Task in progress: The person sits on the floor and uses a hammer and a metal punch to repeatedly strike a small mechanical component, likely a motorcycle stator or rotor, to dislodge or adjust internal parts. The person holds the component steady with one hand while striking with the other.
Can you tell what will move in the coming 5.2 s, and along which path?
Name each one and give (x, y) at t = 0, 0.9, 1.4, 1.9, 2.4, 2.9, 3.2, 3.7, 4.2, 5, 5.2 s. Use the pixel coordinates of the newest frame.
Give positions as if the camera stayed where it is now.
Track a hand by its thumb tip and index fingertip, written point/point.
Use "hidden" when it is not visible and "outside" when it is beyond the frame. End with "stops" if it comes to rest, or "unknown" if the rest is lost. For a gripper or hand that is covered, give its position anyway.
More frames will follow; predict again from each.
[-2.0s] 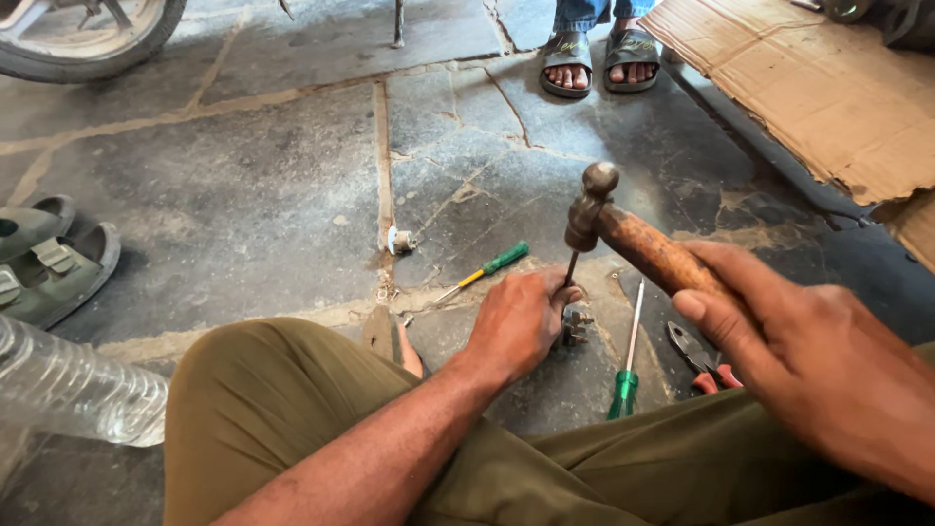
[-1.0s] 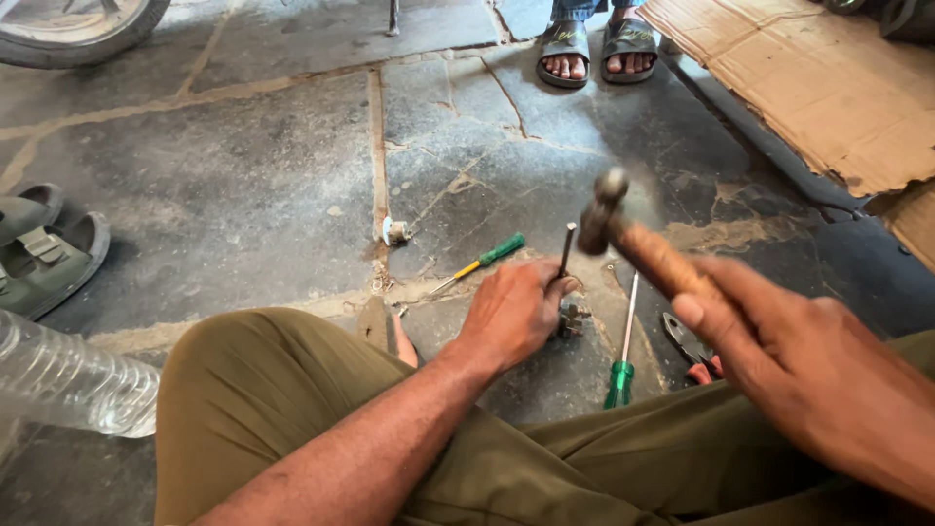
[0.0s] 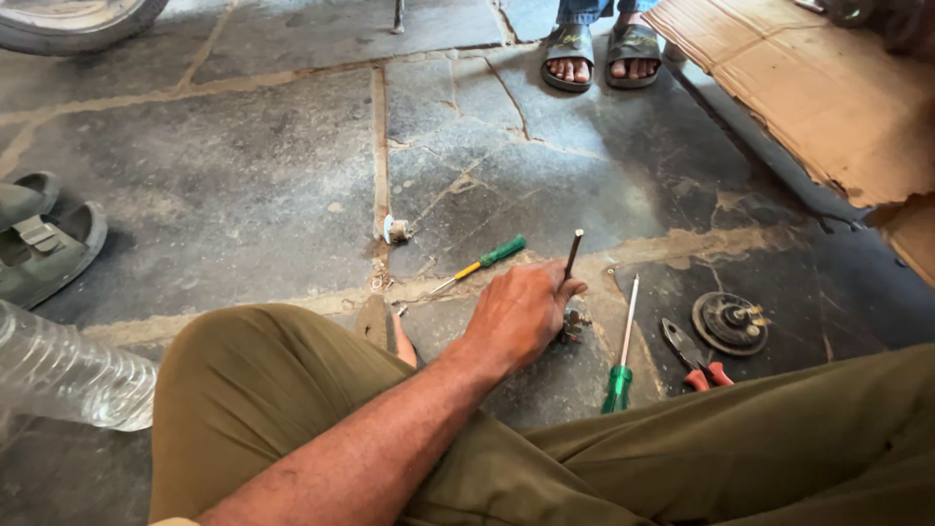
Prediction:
ball-peen hammer with wooden handle: (694, 198) (664, 241) (704, 223) (736, 209) (694, 203) (678, 248) (667, 248) (689, 238) (713, 227) (653, 273) (678, 274)
thin metal punch: (570, 266) (572, 268) (570, 267) (575, 275) (584, 262) (586, 270) (583, 270) (586, 264) (590, 267) (609, 303) (614, 311)
left hand: (581, 286)/(566, 284) (584, 282)/(571, 285) (581, 284)/(565, 289) (589, 291)/(571, 294) (589, 279)/(576, 285) (593, 285)/(576, 282) (592, 283)/(577, 281) (592, 285)/(576, 283) (592, 300)/(579, 290) (556, 353)/(571, 305) (566, 349)/(559, 299)
right hand: (696, 302)/(700, 292) (693, 288)/(713, 317) (691, 312)/(712, 316) (777, 272)/(771, 276) (756, 278)/(738, 262) (722, 305)/(724, 304) (714, 298)/(725, 297) (714, 307)/(729, 303) (750, 278)/(743, 305) (649, 282)/(666, 258) (615, 313)/(620, 303)

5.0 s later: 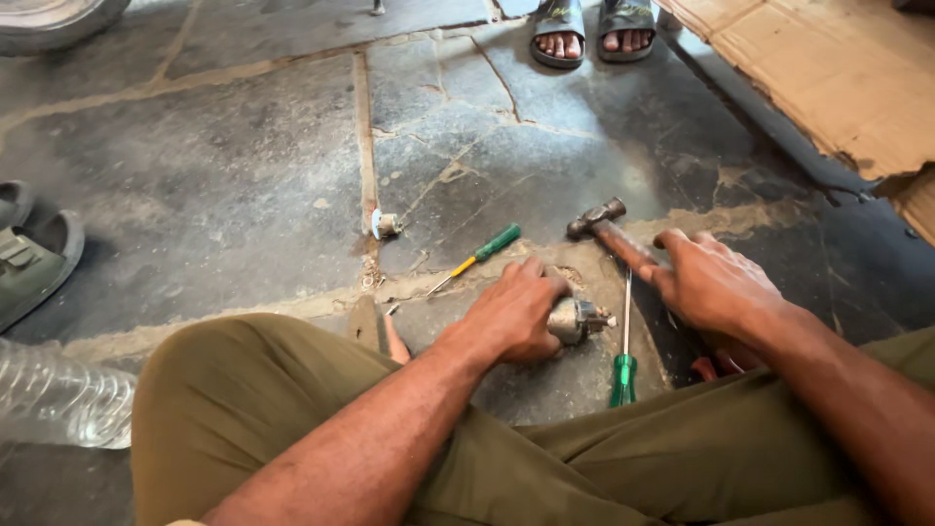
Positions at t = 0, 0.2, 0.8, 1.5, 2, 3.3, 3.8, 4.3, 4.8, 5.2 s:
ball-peen hammer with wooden handle: (643, 263) (665, 269) stops
thin metal punch: (603, 291) (608, 299) (586, 326) (588, 252) (595, 245) (587, 297) (584, 296) (579, 302) (620, 264) (638, 249)
small cylindrical metal component: (573, 319) (571, 308) (551, 295) (550, 251) (560, 259) (556, 285) (559, 287) (557, 292) (545, 300) (542, 305)
left hand: (551, 344)/(565, 295) (561, 339)/(552, 289) (534, 329)/(527, 282) (577, 278)/(570, 242) (594, 283)/(583, 258) (535, 311)/(527, 272) (545, 314)/(530, 276) (554, 324)/(540, 274) (547, 335)/(547, 276) (544, 332)/(542, 276)
right hand: (643, 267)/(661, 240) (608, 301)/(614, 290) (590, 345)/(587, 328) (620, 263)/(617, 245) (618, 250)/(628, 263) (587, 298)/(617, 312) (585, 299)/(631, 315) (589, 310)/(626, 326) (621, 286)/(621, 275) (624, 239)/(605, 255)

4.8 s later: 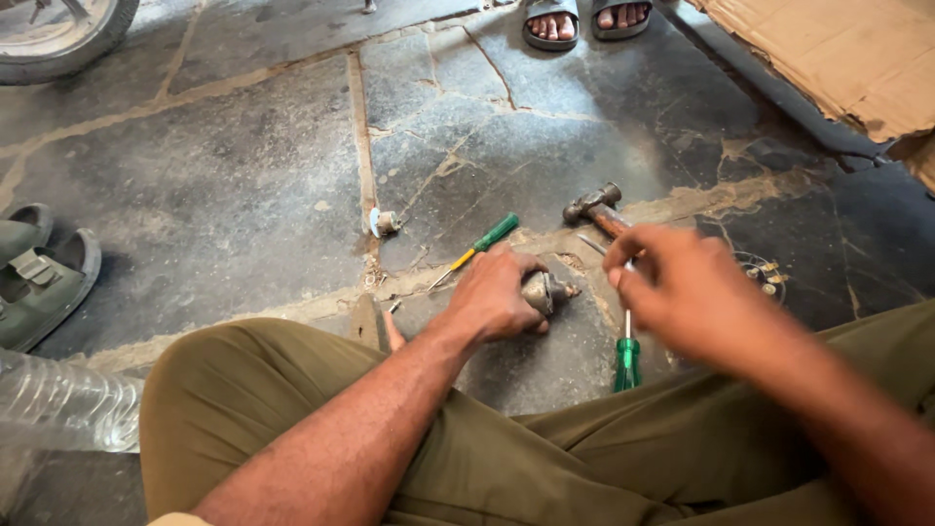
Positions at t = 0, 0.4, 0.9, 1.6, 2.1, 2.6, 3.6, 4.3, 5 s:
ball-peen hammer with wooden handle: (631, 234) (631, 234) (631, 234) (631, 234) (642, 252) (636, 216) (648, 140) (770, 79) (633, 230)
thin metal punch: (609, 254) (625, 238) (579, 263) (578, 246) (552, 233) (539, 229) (542, 235) (548, 244) (557, 234)
small cylindrical metal component: (541, 294) (538, 299) (541, 299) (558, 298) (552, 294) (542, 300) (539, 302) (542, 315) (545, 316)
left hand: (544, 329)/(542, 270) (540, 326)/(537, 271) (542, 325)/(538, 272) (557, 279)/(559, 252) (553, 252)/(550, 256) (544, 245)/(546, 251) (545, 251)/(547, 257) (551, 261)/(551, 269) (561, 270)/(558, 267)
right hand: (611, 276)/(612, 265) (610, 230)/(594, 246) (565, 263)/(564, 280) (557, 249)/(559, 255) (635, 253)/(662, 218) (640, 227)/(657, 206) (715, 217)/(720, 162) (689, 197)/(694, 152) (629, 248)/(650, 232)

